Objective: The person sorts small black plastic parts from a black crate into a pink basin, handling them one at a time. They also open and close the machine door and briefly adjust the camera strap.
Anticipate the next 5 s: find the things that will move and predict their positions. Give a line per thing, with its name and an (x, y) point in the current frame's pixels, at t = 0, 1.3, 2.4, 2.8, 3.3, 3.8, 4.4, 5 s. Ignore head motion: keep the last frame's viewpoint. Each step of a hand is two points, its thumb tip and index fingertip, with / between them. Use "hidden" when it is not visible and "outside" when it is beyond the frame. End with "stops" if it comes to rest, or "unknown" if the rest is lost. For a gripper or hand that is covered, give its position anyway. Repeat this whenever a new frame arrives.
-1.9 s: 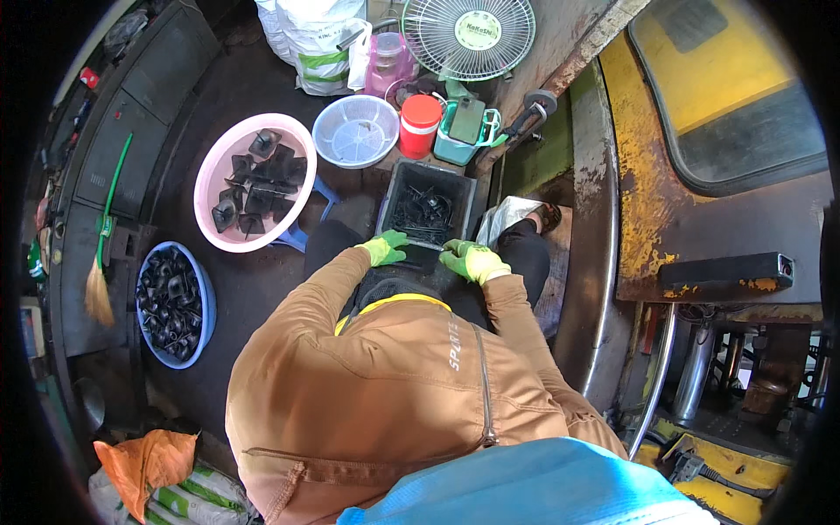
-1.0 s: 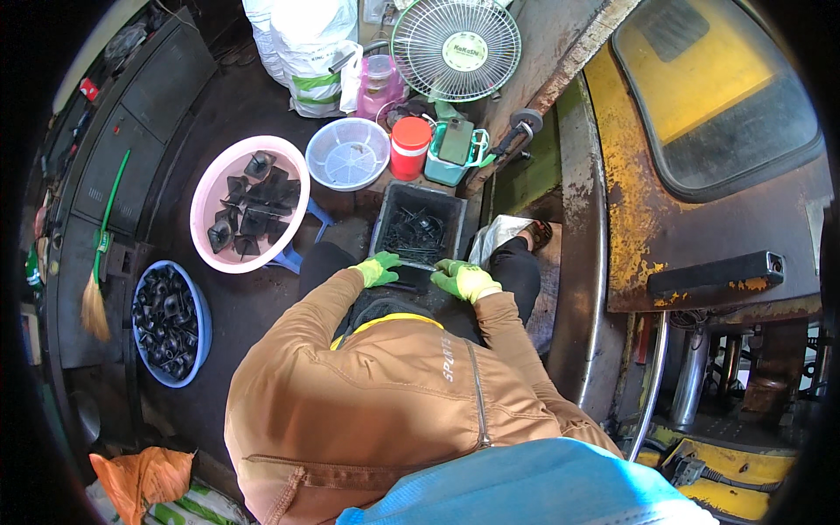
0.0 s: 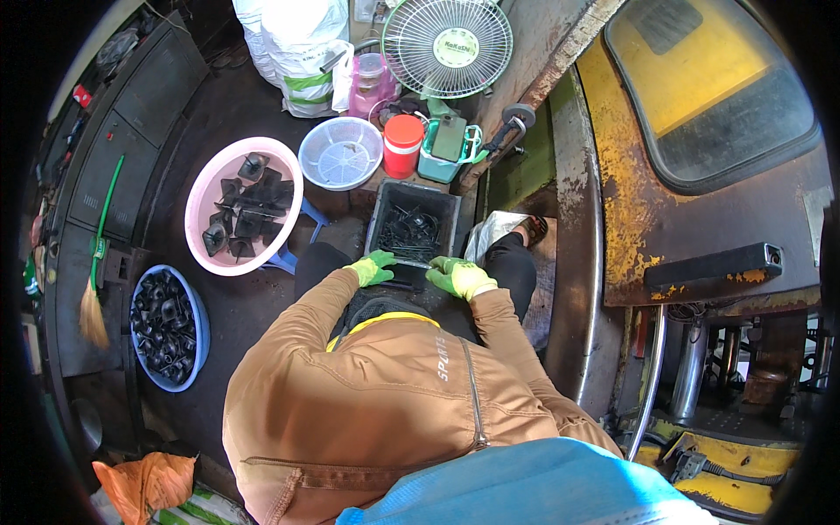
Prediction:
left hand: (386, 281)/(393, 266) (392, 268)/(390, 250) stops

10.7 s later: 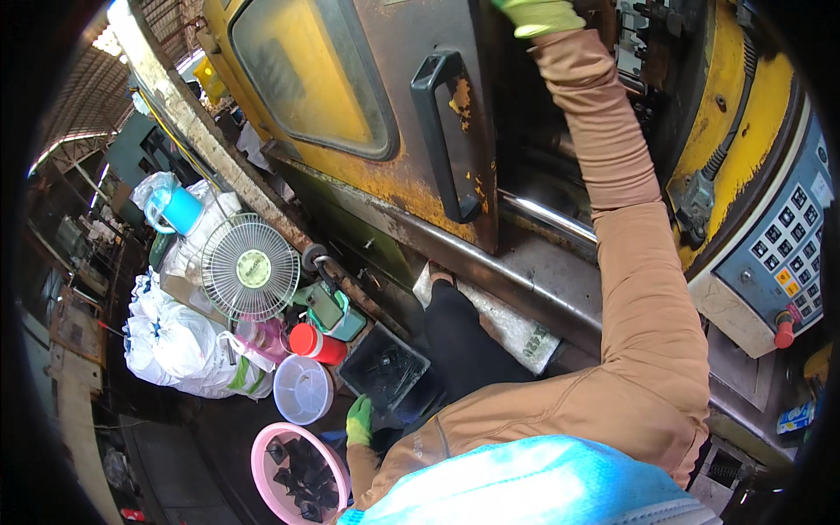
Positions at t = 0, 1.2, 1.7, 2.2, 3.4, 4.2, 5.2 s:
yellow sliding machine door with window: (348, 112) (348, 112) (348, 112) (348, 112) hidden (390, 126) (402, 149)
black square funnel-shaped plastic part: hidden hidden hidden hidden (358, 233) outside (310, 509)
left hand: (368, 405)/(365, 398) (363, 449)/(368, 452) (379, 464)/(385, 466) (395, 479)/(402, 482) (366, 305)/(361, 256) outside (399, 394)/(406, 397)
right hand: outside (550, 15)/(551, 15) (553, 17)/(555, 17) (555, 13)/(563, 18) (421, 211)/(373, 221) (527, 164)/(508, 151) (492, 151)/(525, 105)

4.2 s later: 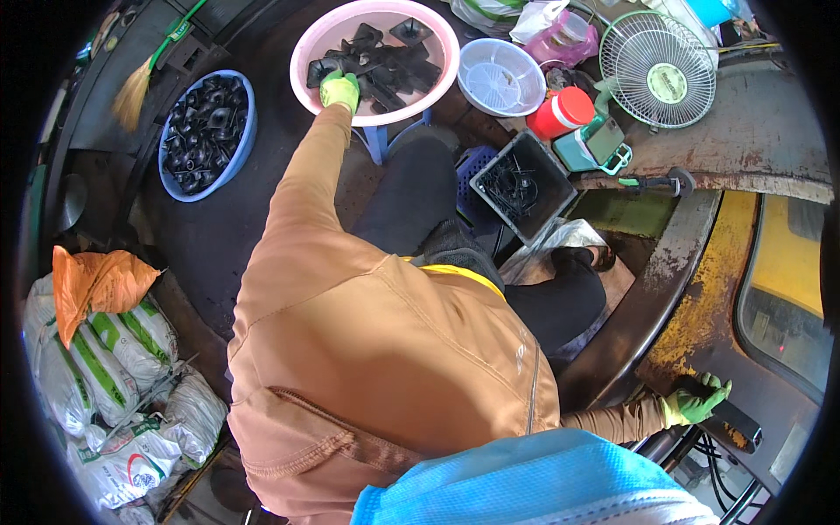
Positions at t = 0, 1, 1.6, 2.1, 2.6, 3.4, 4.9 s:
yellow sliding machine door with window: (768, 322) (758, 329) (744, 340) (748, 348) stops
black square funnel-shaped plastic part: (328, 71) (368, 71) stops
left hand: (353, 74)/(345, 73) (539, 207)/(533, 213) (517, 195)/(510, 201) (508, 187)/(503, 193) (505, 188)/(501, 192) (501, 189)/(497, 194) (507, 181)/(504, 186)
right hand: (724, 392)/(729, 379) (732, 370)/(743, 397) (709, 385)/(725, 390) stops

